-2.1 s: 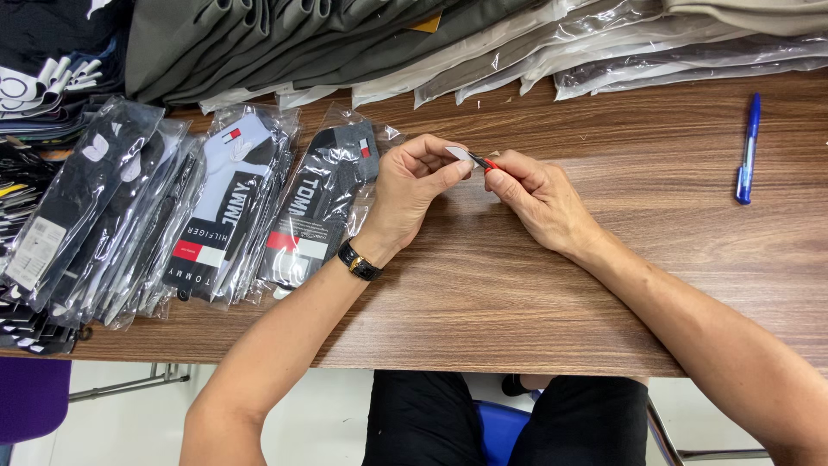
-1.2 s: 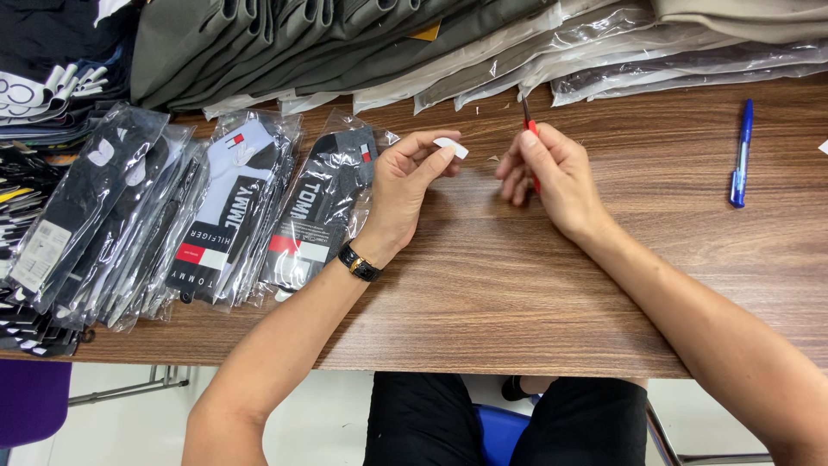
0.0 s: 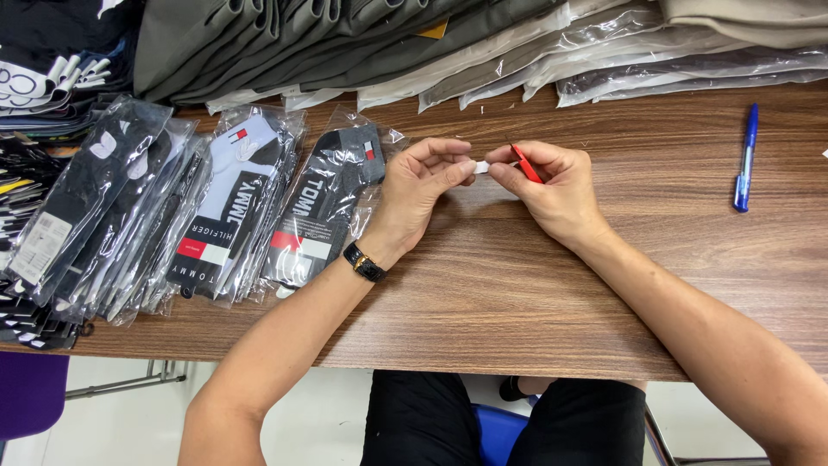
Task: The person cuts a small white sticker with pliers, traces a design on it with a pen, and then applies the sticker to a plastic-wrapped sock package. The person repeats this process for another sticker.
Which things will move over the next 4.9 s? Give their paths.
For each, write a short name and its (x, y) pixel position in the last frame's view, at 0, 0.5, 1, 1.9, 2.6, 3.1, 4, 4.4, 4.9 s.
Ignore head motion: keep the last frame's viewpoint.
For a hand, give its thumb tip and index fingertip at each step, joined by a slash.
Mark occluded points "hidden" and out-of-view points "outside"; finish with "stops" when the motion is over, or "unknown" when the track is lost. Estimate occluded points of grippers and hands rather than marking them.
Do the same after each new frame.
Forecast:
small white paper sticker: (479, 167) (476, 164) (461, 154) (462, 156) (465, 158) (465, 160) (468, 165) (468, 171) (472, 176)
red thread snips: (527, 166) (530, 162) (490, 165) (489, 167) (489, 168) (489, 170) (495, 172) (496, 177) (496, 179)
left hand: (467, 168)/(469, 148) (474, 169)/(477, 162) (460, 160)/(465, 155) (463, 162)/(465, 154) (462, 164)/(464, 154) (462, 164)/(466, 157) (468, 170)/(471, 164) (471, 174)/(472, 171) (472, 179)/(473, 175)
right hand: (494, 171)/(491, 158) (496, 167)/(499, 147) (497, 169)/(474, 183) (497, 172)/(483, 193) (499, 169)/(486, 193) (502, 168)/(493, 196) (507, 171)/(504, 197) (502, 178)/(505, 203) (502, 180)/(508, 207)

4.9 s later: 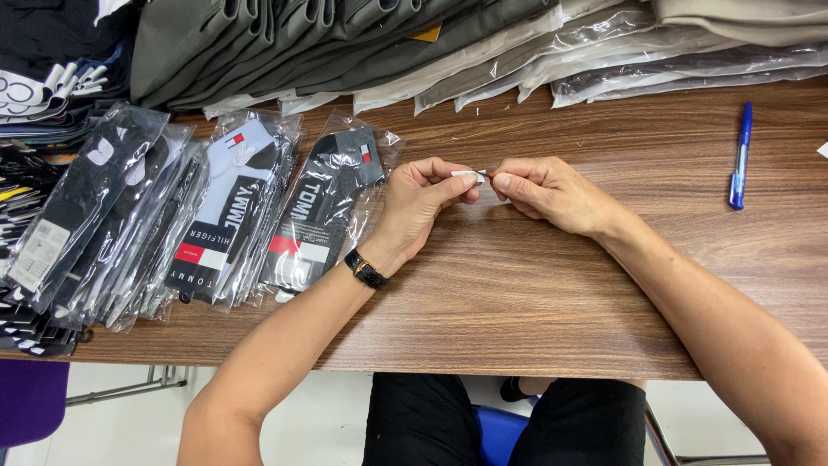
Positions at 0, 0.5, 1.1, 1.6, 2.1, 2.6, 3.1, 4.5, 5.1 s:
small white paper sticker: (467, 175) (454, 158) (397, 114) (359, 101) (464, 323) (466, 329) (518, 297) hidden hidden
red thread snips: (492, 177) (532, 136) (482, 120) (443, 355) (788, 177) (809, 168) outside stops
blue ballpoint pen: (741, 157) (741, 157) (741, 157) (741, 157) (741, 157) (782, 156) (553, 268) hidden hidden
left hand: (468, 178)/(469, 174) (456, 164)/(455, 159) (399, 114)/(399, 112) (359, 100)/(353, 108) (459, 328)/(469, 321) (473, 340)/(481, 312) (521, 320)/(523, 293) (280, 362)/(252, 357) (506, 457)/(520, 401)
right hand: (498, 179)/(504, 206) (535, 145)/(541, 170) (482, 128)/(485, 115) (457, 372)/(446, 355) (746, 169)/(794, 160) (812, 179)/(817, 182) (525, 342)/(543, 315) (621, 251)/(623, 250) (649, 258)/(647, 256)

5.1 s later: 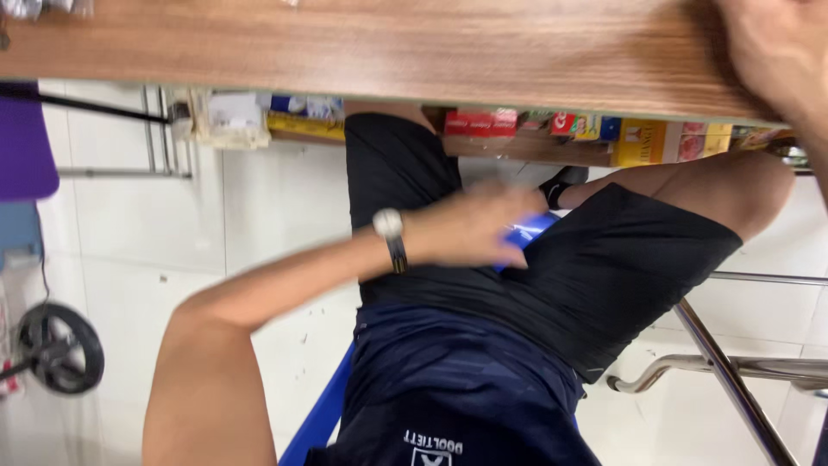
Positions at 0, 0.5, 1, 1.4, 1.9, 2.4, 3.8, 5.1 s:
left hand: (511, 252)/(534, 198) (573, 318)/(631, 291) (488, 265)/(489, 221) (476, 53)/outside (576, 1)/outside outside outside outside

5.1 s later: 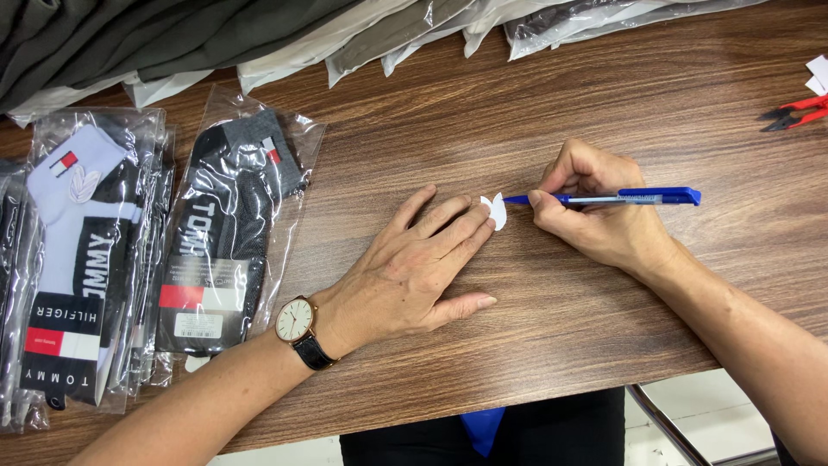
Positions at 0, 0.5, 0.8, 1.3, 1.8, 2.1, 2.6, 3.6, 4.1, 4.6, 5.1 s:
small white paper sticker: (495, 211) (494, 211) (493, 212) (491, 213) (491, 212) (494, 227) stops
blue ballpoint pen: (600, 198) (605, 203) (605, 207) (601, 212) (616, 189) (602, 207) (596, 210) (588, 205) (588, 211) (586, 220) (583, 223)
left hand: (492, 307)/(488, 227) (491, 307)/(486, 227) (490, 309)/(486, 227) (492, 310)/(484, 229) (489, 308)/(489, 232) (486, 316)/(490, 241) (485, 318)/(490, 243) (485, 315)/(491, 240) (484, 319)/(487, 245) (482, 319)/(486, 245) (467, 298)/(481, 221)
right hand: (532, 199)/(551, 196) (535, 207)/(554, 205) (535, 212)/(554, 211) (533, 222)/(549, 219) (543, 197)/(556, 194) (532, 214)/(546, 211) (528, 220)/(540, 217) (519, 212)/(536, 208) (521, 218)/(536, 213) (518, 231)/(532, 227) (517, 235)/(530, 231)

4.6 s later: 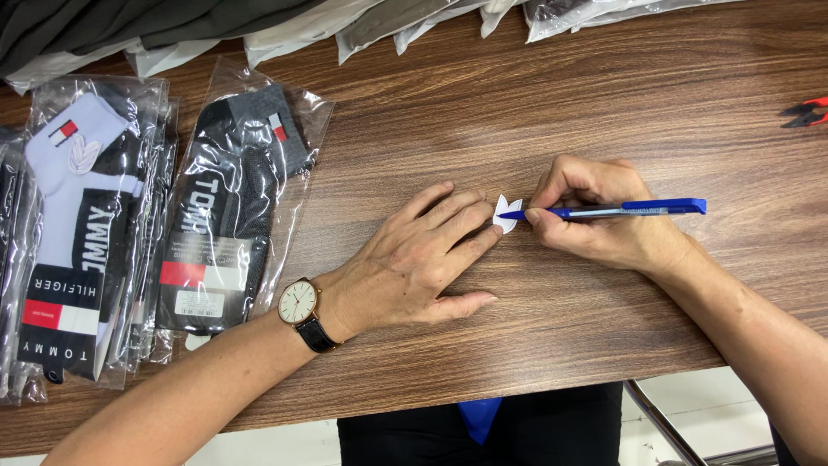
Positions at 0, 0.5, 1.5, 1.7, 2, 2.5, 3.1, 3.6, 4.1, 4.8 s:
blue ballpoint pen: (603, 211) (599, 214) (605, 213) (605, 214) (627, 193) (609, 203) (609, 207) (610, 199) (615, 198) (609, 211)
left hand: (491, 307)/(499, 232) (477, 285)/(496, 207) (453, 270)/(493, 210) (452, 267)/(498, 209) (452, 271)/(497, 217) stops
right hand: (532, 220)/(547, 216) (530, 224)/(544, 220) (534, 233)/(549, 227) (536, 234)/(549, 226) (552, 203)/(567, 201) (538, 211)/(554, 208) (535, 225)/(555, 217) (539, 207)/(556, 206) (545, 201)/(561, 199) (537, 225)/(555, 217)

